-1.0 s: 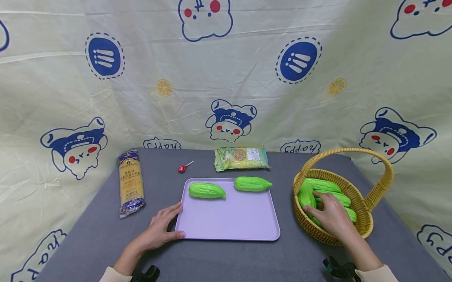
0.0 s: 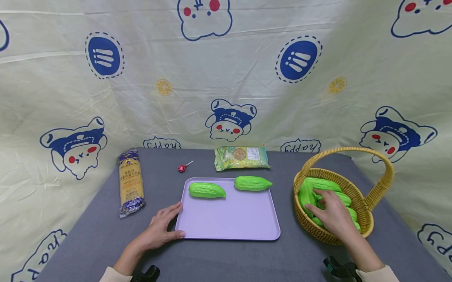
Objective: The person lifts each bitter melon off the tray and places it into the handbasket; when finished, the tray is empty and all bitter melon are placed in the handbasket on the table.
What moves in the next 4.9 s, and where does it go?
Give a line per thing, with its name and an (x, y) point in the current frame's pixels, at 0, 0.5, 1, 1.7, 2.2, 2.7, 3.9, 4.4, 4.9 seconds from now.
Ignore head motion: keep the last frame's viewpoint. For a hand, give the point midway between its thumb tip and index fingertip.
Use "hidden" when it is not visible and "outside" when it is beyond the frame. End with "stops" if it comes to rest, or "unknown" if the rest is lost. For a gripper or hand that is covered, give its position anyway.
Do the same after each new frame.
right hand: (315, 196) (307, 193) (288, 197) (261, 198) (245, 196) (233, 191) (218, 187) stops

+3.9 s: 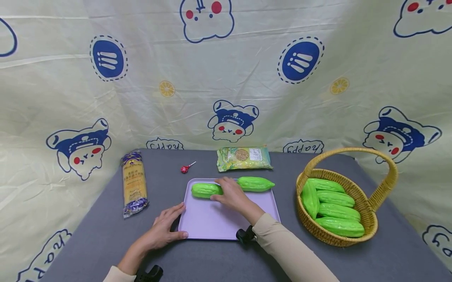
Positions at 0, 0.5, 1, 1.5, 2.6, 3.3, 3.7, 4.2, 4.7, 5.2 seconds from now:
green bitter melon: (208, 190) (208, 190) (208, 191) (208, 190) (226, 187) (254, 186) (277, 188) (304, 191) (324, 190) (332, 188)
right hand: (221, 188) (220, 188) (221, 188) (221, 187) (240, 185) (269, 184) (290, 186) (317, 190) (337, 188) (346, 185)

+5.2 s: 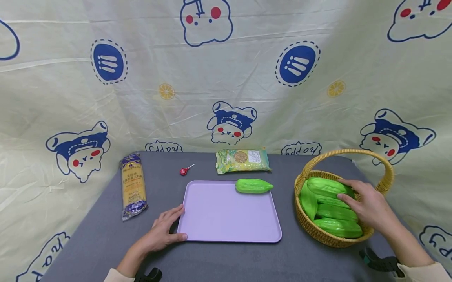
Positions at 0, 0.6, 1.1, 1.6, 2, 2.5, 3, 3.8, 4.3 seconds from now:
right hand: (343, 186) (342, 181) (340, 181) (341, 182) (342, 183) (342, 183) (340, 182) (327, 185) (306, 191)

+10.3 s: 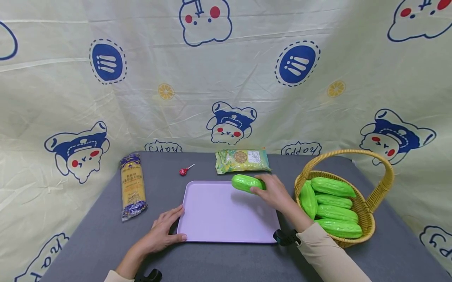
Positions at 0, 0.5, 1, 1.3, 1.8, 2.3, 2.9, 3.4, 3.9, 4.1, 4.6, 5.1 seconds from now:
green bitter melon: (249, 184) (257, 186) (271, 191) (283, 194) (304, 199) (325, 200) (336, 198) stops
right hand: (260, 182) (267, 184) (281, 189) (293, 192) (315, 197) (335, 196) (345, 196) stops

